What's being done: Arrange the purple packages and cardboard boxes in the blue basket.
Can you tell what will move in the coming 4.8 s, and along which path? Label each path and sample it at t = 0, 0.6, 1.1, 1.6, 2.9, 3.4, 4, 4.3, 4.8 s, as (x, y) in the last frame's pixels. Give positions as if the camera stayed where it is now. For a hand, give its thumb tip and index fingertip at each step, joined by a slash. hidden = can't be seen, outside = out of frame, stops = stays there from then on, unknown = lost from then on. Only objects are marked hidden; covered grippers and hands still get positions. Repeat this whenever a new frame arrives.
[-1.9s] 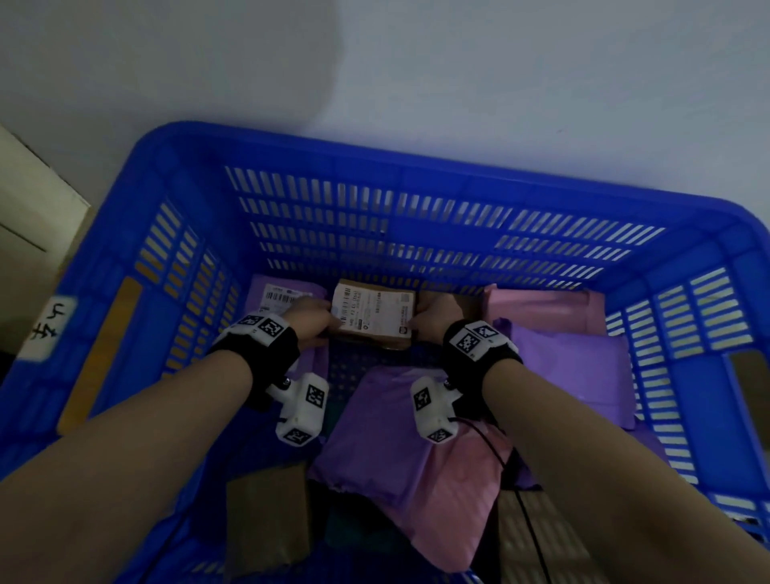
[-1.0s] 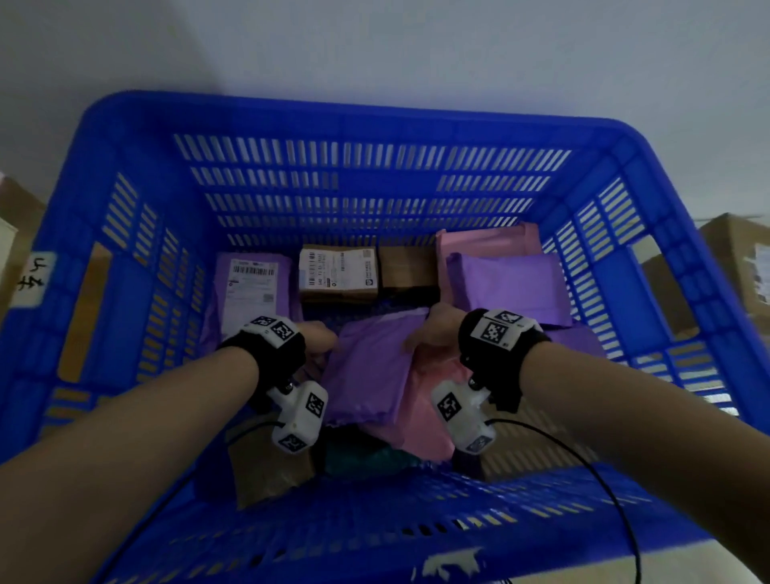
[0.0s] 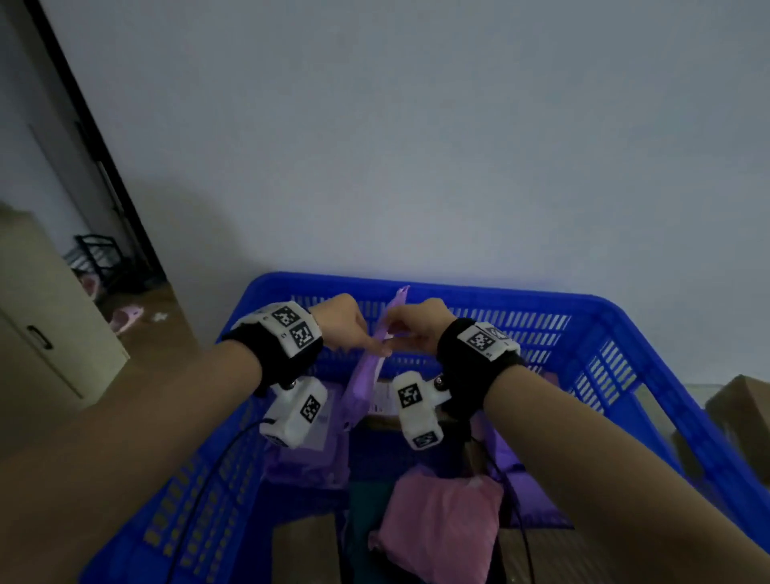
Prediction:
purple mailer package: (372, 359) (342, 341) (343, 373) (314, 410) (319, 401) stops
small brown cardboard box with label: (304, 550) (304, 550) (304, 550) (304, 550) (309, 555) (329, 489) (340, 438) (343, 404) (384, 431)
left hand: (390, 349)/(362, 352) (322, 319)/(322, 331) (309, 376)/(314, 372) (292, 427)/(293, 395) (306, 503)/(284, 515) (328, 429)/(324, 448) (349, 380)/(353, 388) (313, 369)/(313, 373) (355, 428)/(352, 422)
right hand: (387, 328)/(388, 324) (386, 320)/(403, 327) (372, 387)/(386, 369) (333, 416)/(352, 402) (321, 523)/(328, 528) (327, 454)/(328, 474) (340, 419)/(347, 402) (373, 396)/(366, 393) (413, 419)/(412, 428)

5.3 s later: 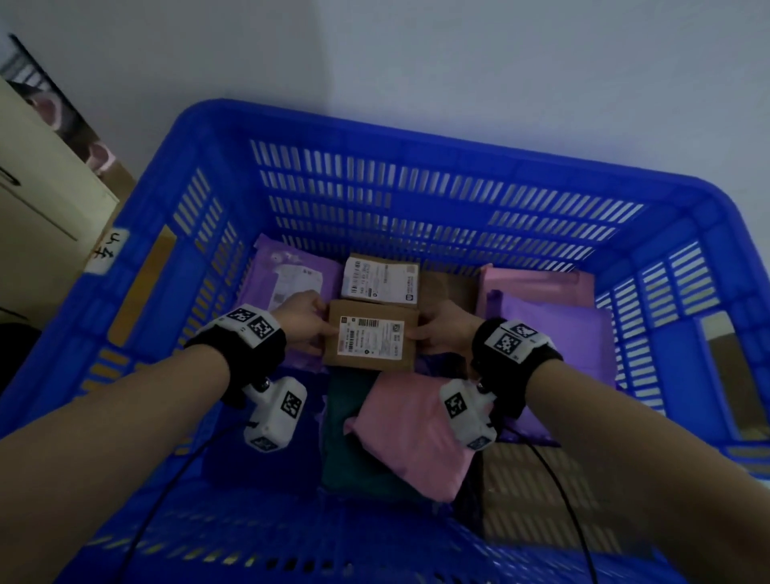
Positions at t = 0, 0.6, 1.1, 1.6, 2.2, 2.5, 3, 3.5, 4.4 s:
purple mailer package: (559, 337) (559, 337) (559, 337) (533, 342) (554, 335) (537, 312) (414, 230) (348, 207) (309, 347)
left hand: (336, 328)/(329, 314) (340, 348)/(341, 332) (340, 325)/(335, 302) (471, 310)/(470, 302) (510, 331)/(508, 320) (487, 302)/(487, 294) (341, 198)/(351, 217) (222, 153)/(281, 193) (294, 283)/(303, 256)
right hand: (406, 338)/(401, 327) (396, 345)/(404, 342) (390, 342)/(398, 338) (544, 312)/(567, 290) (578, 350)/(593, 341) (571, 332)/(572, 324) (505, 280)/(486, 220) (423, 212)/(431, 202) (360, 323)/(360, 291)

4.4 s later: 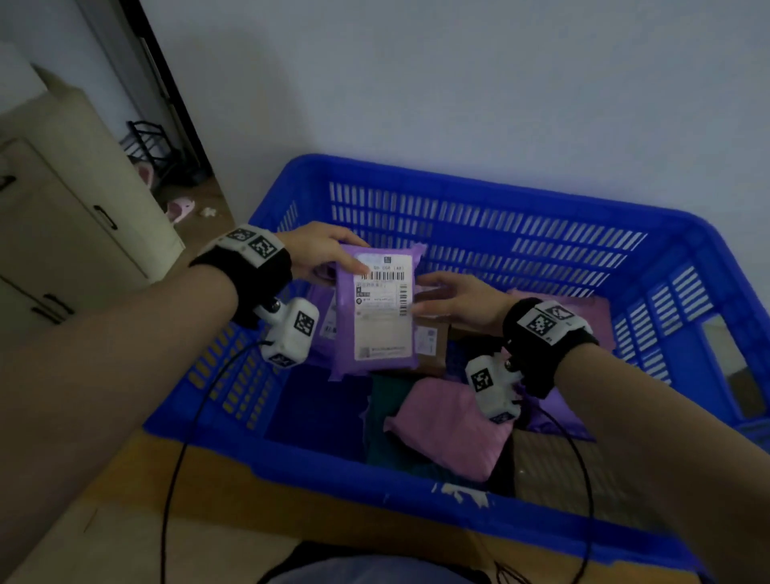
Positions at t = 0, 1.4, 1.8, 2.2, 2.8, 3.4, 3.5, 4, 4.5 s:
purple mailer package: (379, 311) (310, 387) (317, 395) stops
pink mailer package: (450, 426) (450, 426) (450, 426) (450, 426) (455, 434) (470, 318) (463, 281) (451, 221) (424, 220)
left hand: (364, 274)/(371, 256) (327, 323)/(330, 321) (350, 323)/(350, 320) (416, 367)/(407, 365) (431, 402)/(423, 402) (453, 286)/(435, 289) (446, 228)/(438, 261) (421, 224)/(421, 238) (392, 231)/(384, 211)
right hand: (411, 310)/(410, 289) (321, 400)/(317, 400) (368, 368)/(365, 367) (488, 371)/(489, 364) (471, 409)/(481, 394) (509, 312)/(504, 305) (517, 279)/(508, 272) (494, 215)/(492, 206) (460, 236)/(479, 215)

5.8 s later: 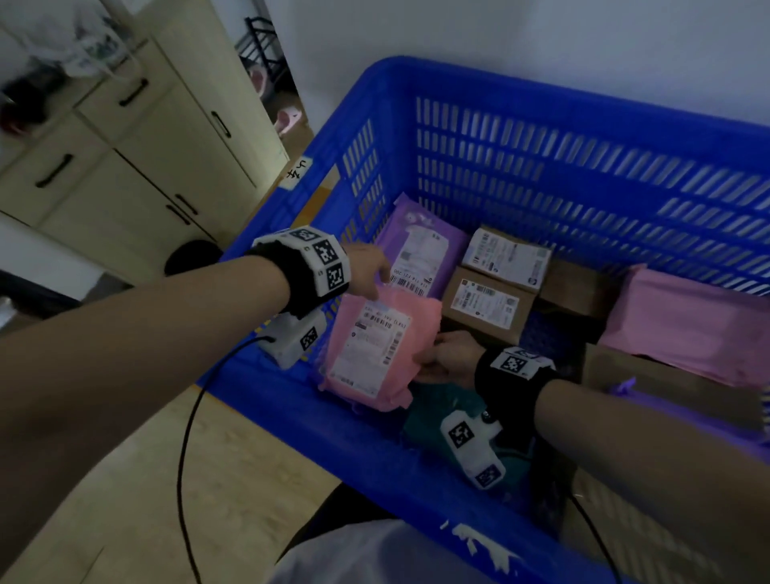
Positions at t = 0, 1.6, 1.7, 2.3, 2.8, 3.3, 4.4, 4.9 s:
pink mailer package: (378, 346) (347, 353) stops
teal mailer package: (448, 427) hidden (469, 398) (499, 301) (543, 167) (509, 184) (421, 248) (420, 248)

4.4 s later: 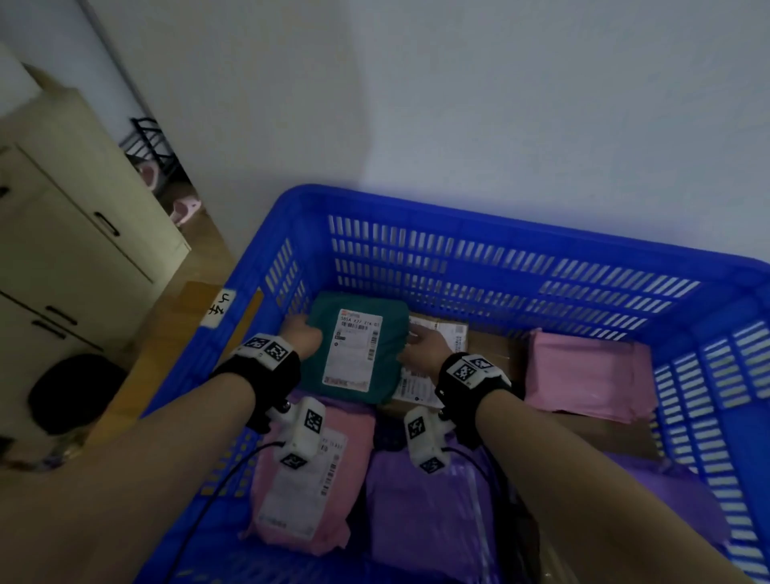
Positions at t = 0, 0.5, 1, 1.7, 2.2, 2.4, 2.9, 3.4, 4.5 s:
purple mailer package with seal strip: (430, 515) (430, 515) (433, 517) (440, 505) (463, 418) (472, 347) (462, 290) (418, 352) (435, 364)
left hand: (315, 339)/(314, 329) (393, 405)/(384, 412) (400, 473)/(378, 478) (399, 449)/(382, 456) (403, 322)/(399, 338) (389, 260)/(400, 294) (386, 268)/(387, 262) (386, 291)/(377, 277) (390, 362)/(388, 357)
right hand: (395, 359)/(401, 334) (467, 415)/(462, 422) (459, 462)/(480, 475) (470, 458)/(494, 466) (530, 350)/(528, 377) (563, 289)/(544, 317) (517, 299)/(539, 269) (507, 305)/(527, 264) (464, 358)/(476, 361)

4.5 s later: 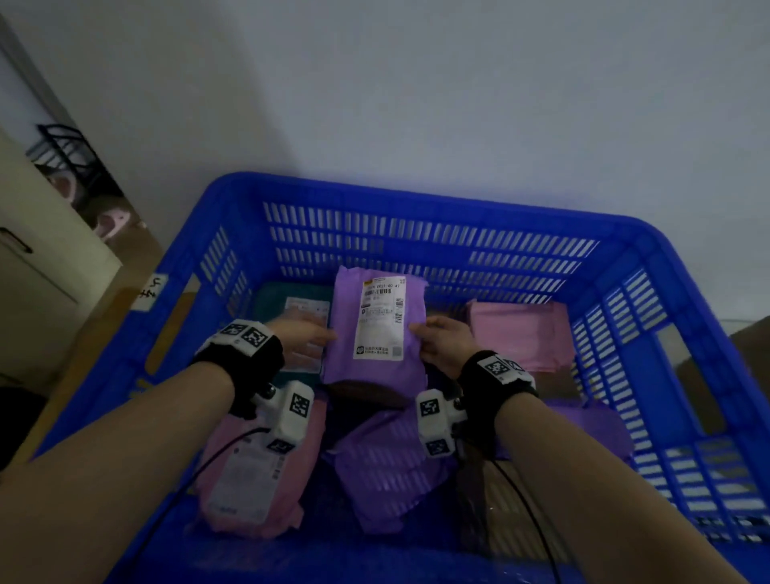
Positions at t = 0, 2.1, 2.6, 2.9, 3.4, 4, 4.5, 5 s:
purple mailer package with seal strip: (377, 331) (374, 354) stops
purple mailer package: (387, 467) (396, 451) (450, 534) (455, 462) (405, 304) (365, 295) (334, 365) (344, 312)
left hand: (338, 339)/(336, 337) (353, 464)/(339, 483) (374, 405)/(357, 445) (365, 283)/(365, 331) (328, 234)/(326, 241) (329, 262)/(326, 255) (331, 301)/(343, 285) (339, 293)/(339, 270)
right hand: (408, 330)/(418, 330) (423, 419)/(425, 428) (486, 368)/(493, 387) (507, 304)/(498, 325) (478, 236)/(471, 256) (437, 272)/(444, 248) (409, 269)/(405, 239) (403, 283)/(416, 254)

